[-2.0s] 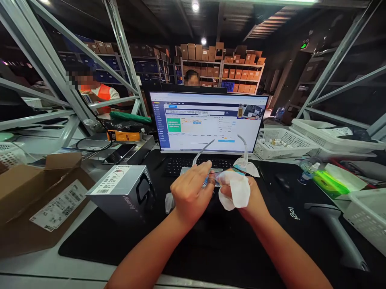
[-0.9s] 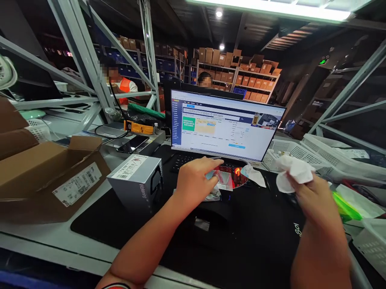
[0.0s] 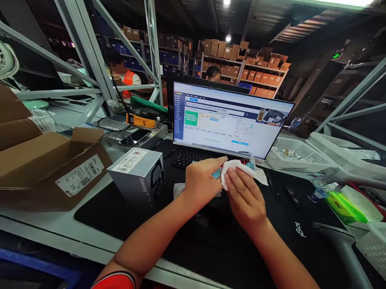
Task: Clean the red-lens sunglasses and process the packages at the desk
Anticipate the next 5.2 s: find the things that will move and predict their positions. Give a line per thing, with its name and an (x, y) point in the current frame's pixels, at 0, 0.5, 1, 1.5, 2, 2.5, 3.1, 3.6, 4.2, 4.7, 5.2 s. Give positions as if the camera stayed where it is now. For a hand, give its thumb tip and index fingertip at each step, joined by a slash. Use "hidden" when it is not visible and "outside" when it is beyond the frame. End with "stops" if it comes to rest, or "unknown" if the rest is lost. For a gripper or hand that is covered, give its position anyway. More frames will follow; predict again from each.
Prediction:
red-lens sunglasses: (224, 171) (230, 169) (233, 167) (240, 180) (236, 180) (240, 183) (239, 190) (236, 197) (244, 185) (244, 175) (256, 185)
white cleaning wipe: (234, 170) (248, 170) (257, 186) (269, 187) (261, 194) (266, 190) (263, 182) (259, 205) (259, 193) (252, 189) (285, 188)
left hand: (221, 169)/(229, 160) (220, 168)/(229, 159) (220, 169)/(227, 157) (230, 175)/(237, 166) (227, 174)/(235, 164) (230, 176)/(237, 166) (228, 181)/(242, 175) (227, 182)/(241, 176) (230, 174)/(243, 155) (236, 189)/(243, 170) (237, 193)/(260, 191)
right hand: (229, 191)/(225, 178) (240, 187)/(234, 174) (250, 175)/(246, 165) (261, 178)/(255, 170) (252, 189)/(252, 176) (255, 189)/(250, 181) (266, 188)/(262, 178) (259, 209)/(262, 202) (251, 186)/(263, 189) (235, 190)/(256, 192) (283, 177)/(292, 181)

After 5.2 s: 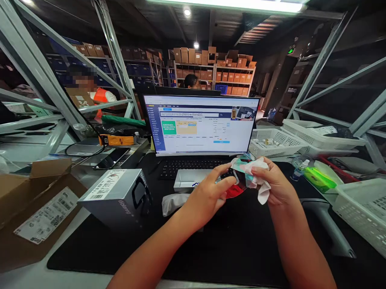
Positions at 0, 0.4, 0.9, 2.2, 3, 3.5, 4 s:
red-lens sunglasses: (234, 179) (229, 167) (239, 176) (230, 172) (229, 175) stops
white cleaning wipe: (257, 176) (225, 193) (261, 178) (250, 179) (240, 185) (240, 180) (250, 177)
left hand: (220, 191)/(238, 184) (217, 181)/(227, 171) (225, 189)/(238, 184) (224, 182)/(227, 179) (223, 182)/(226, 180) (224, 182)/(226, 179) (226, 183)/(229, 180)
right hand: (252, 167)/(263, 168) (219, 188)/(238, 195) (253, 165)/(259, 164) (245, 168)/(249, 168) (233, 177)/(241, 180) (233, 173)/(238, 176) (245, 164)/(247, 164)

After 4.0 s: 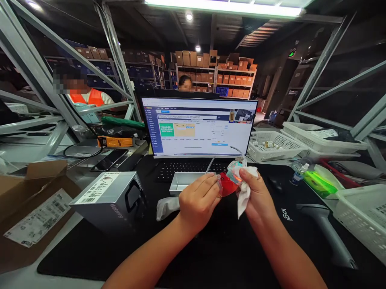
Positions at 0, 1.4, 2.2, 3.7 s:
red-lens sunglasses: (226, 181) (232, 205) (231, 209) (235, 211)
white cleaning wipe: (245, 183) (270, 165) (247, 177) (258, 211)
left hand: (220, 188)/(223, 185) (224, 205)/(226, 205) (224, 205)/(225, 204) (227, 205)/(230, 207)
right hand: (239, 170)/(242, 168) (268, 161)/(279, 152) (248, 182)/(257, 183) (252, 214)/(267, 201)

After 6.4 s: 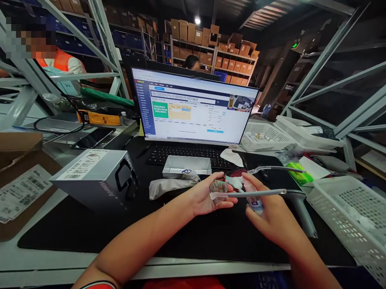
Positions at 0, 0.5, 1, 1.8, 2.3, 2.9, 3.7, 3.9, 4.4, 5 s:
red-lens sunglasses: (230, 183) hidden hidden (205, 156) (210, 162) (210, 168) (213, 177) (211, 182) (212, 172) (212, 166)
white cleaning wipe: (236, 184) (236, 184) (236, 184) (236, 184) (253, 168) (216, 152) (215, 161) (215, 168) (218, 154) (223, 153)
small clear spray bottle: (254, 197) (266, 211) (282, 198) (281, 166) stops
right hand: (251, 207)/(245, 177) (260, 214)/(255, 184) (271, 188)/(285, 170) (256, 168)/(258, 159) (253, 173)/(247, 162) (222, 159)/(211, 155) (220, 172)/(210, 173) (218, 180)/(209, 180) (222, 163)/(214, 160) (228, 163)/(216, 158)

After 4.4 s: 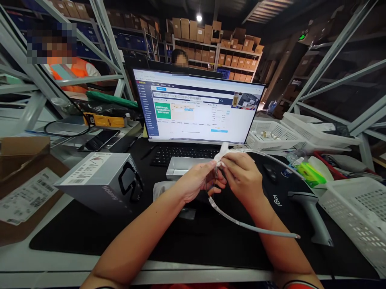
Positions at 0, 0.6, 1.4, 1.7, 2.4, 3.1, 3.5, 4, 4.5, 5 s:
red-lens sunglasses: (216, 174) (216, 168) (206, 154) (219, 160) (227, 167) (215, 156) (211, 157) (216, 158) (226, 166) (217, 158)
white cleaning wipe: (221, 156) (227, 155) (267, 152) (307, 157) (247, 157) (235, 167) (221, 180) (219, 174) (236, 167) (229, 168)
left hand: (220, 160)/(223, 177) (216, 158)/(220, 178) (204, 151)/(211, 166) (221, 175)/(216, 170) (227, 178)/(224, 174) (212, 169)/(214, 163) (211, 170)/(212, 160) (215, 173)/(217, 164) (215, 177)/(227, 168) (220, 181)/(221, 159)
right hand: (227, 165)/(218, 162) (232, 164)/(220, 160) (271, 146)/(273, 140) (308, 154)/(319, 143) (242, 166)/(237, 156) (238, 159)/(237, 153) (231, 177)/(217, 161) (218, 176)/(222, 166) (235, 159)/(246, 157) (222, 169)/(239, 175)

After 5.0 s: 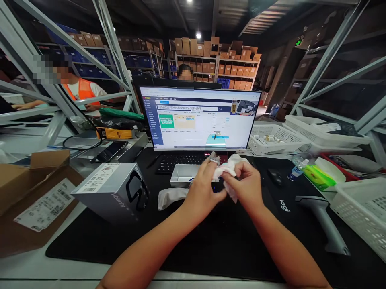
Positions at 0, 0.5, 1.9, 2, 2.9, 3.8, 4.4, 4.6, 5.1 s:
red-lens sunglasses: (217, 163) (226, 175) (217, 171) (214, 168) (217, 167) (222, 174) (222, 186) (217, 190) (217, 200)
white cleaning wipe: (229, 172) (235, 177) (267, 158) (246, 165) (214, 181) (239, 173) (245, 172) (233, 192) (233, 210)
left hand: (221, 185)/(221, 164) (213, 180)/(229, 164) (205, 170)/(210, 158) (203, 169)/(206, 155) (207, 171)/(208, 158) (210, 174)/(215, 160) (208, 180)/(223, 169) (207, 184)/(225, 175) (205, 187)/(220, 182)
right hand: (222, 174)/(238, 179) (238, 184)/(253, 183) (280, 146)/(276, 153) (264, 152)/(258, 157) (220, 174)/(238, 188) (238, 162)/(250, 172) (250, 179)/(272, 186) (233, 191)/(253, 189) (227, 205)/(251, 198)

